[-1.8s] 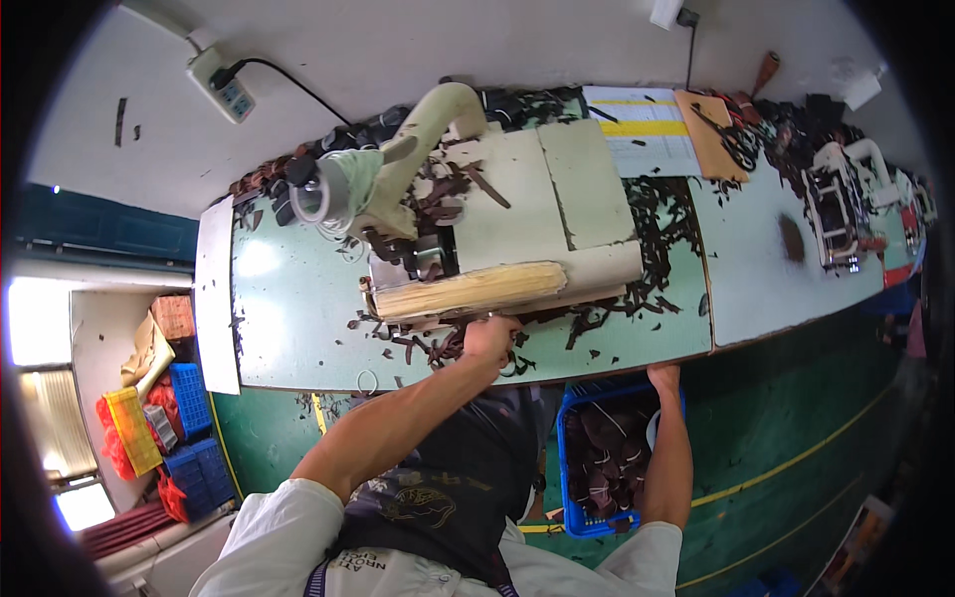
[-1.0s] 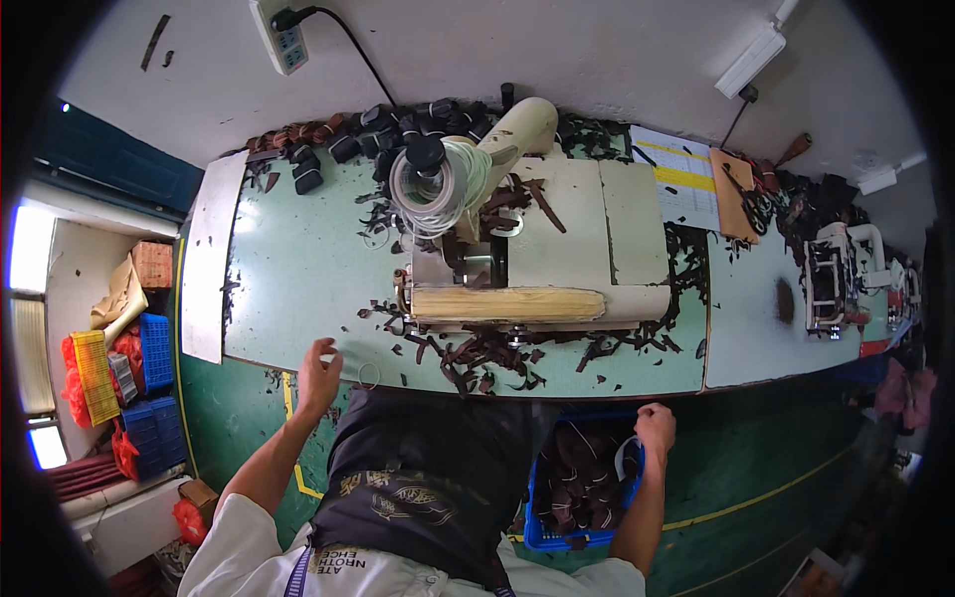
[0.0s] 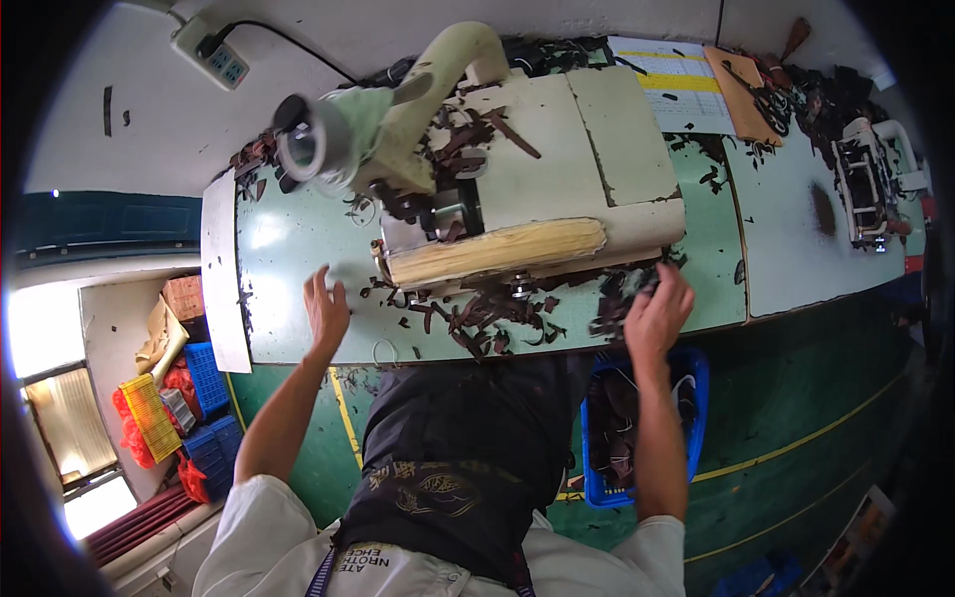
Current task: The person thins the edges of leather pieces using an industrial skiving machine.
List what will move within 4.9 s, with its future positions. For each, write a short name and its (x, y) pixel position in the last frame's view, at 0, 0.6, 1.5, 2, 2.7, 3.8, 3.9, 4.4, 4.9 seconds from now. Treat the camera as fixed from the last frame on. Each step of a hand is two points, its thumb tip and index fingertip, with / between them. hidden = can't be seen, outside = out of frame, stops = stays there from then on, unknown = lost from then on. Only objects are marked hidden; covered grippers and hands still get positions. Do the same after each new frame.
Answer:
pile of dark leather scraps: (627, 296) (461, 309) (365, 374) (309, 389) stops
left hand: (336, 285)/(324, 266) (398, 196)/(381, 167) (325, 396)/(324, 382) (435, 288)/(428, 249) (403, 445)/(400, 423) (357, 466)/(364, 475) (356, 483)/(363, 485) (268, 445)/(273, 443) (316, 453)/(327, 441)
right hand: (647, 290)/(659, 269) (438, 348)/(478, 298) (343, 406)/(332, 377) (445, 359)/(465, 311) (460, 422)/(444, 392) (534, 451)/(539, 447) (555, 487)/(561, 481) (403, 490)/(405, 480) (349, 471)/(363, 447)

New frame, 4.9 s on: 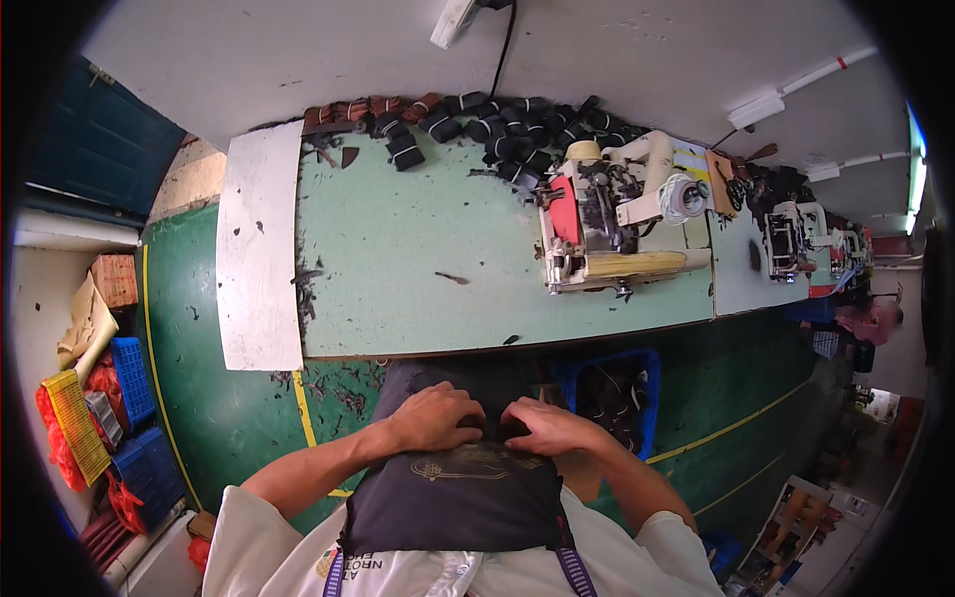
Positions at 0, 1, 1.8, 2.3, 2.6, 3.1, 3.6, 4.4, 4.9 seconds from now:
black waist bag with straps: hidden hidden hidden hidden (556, 484) (457, 249) (349, 229) (413, 219) (416, 248)
left hand: (478, 436)/(478, 423) (419, 376)/(434, 386) (351, 478)/(361, 485) (381, 483)/(389, 485) (369, 470)/(375, 469) (337, 382)/(340, 372) (404, 221)/(419, 237) (385, 247)/(407, 259) (342, 293)/(359, 307)
right hand: (506, 445)/(504, 423) (551, 414)/(555, 398) (543, 558)/(538, 551) (558, 548)/(555, 535) (619, 554)/(619, 532) (720, 491)/(720, 421) (342, 98)/(355, 123) (414, 55)/(427, 51) (388, 161)/(399, 164)

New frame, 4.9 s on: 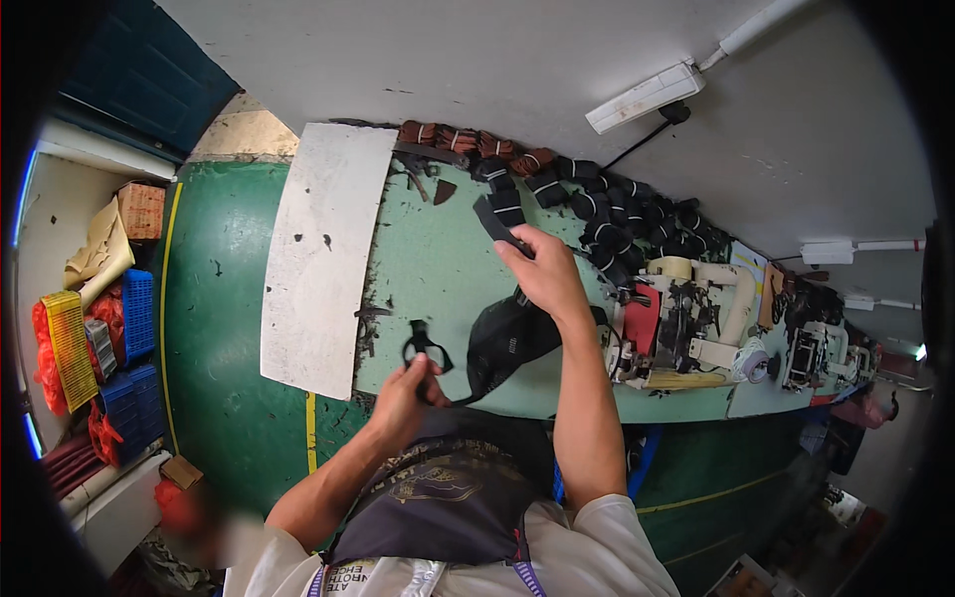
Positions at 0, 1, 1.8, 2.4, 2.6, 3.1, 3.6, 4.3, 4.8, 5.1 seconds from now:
black waist bag with straps: (510, 337) (481, 328) (507, 329) (506, 337) (502, 336) (503, 336) stops
left hand: (419, 355)/(433, 372) (563, 342)/(551, 336) (460, 335)/(451, 310) (486, 366)/(485, 357) (482, 360)/(475, 331) (482, 372)/(471, 321) (469, 357)/(471, 325) (475, 361)/(475, 335) (464, 357)/(463, 324) (467, 356)/(468, 324)
right hand: (506, 241)/(512, 241) (561, 353)/(568, 350) (534, 354)/(539, 334) (516, 361)/(521, 350) (519, 342)/(528, 318) (494, 329)/(514, 318) (503, 370)/(509, 359) (516, 387)/(521, 375) (497, 327)/(509, 321) (506, 332)/(510, 323)

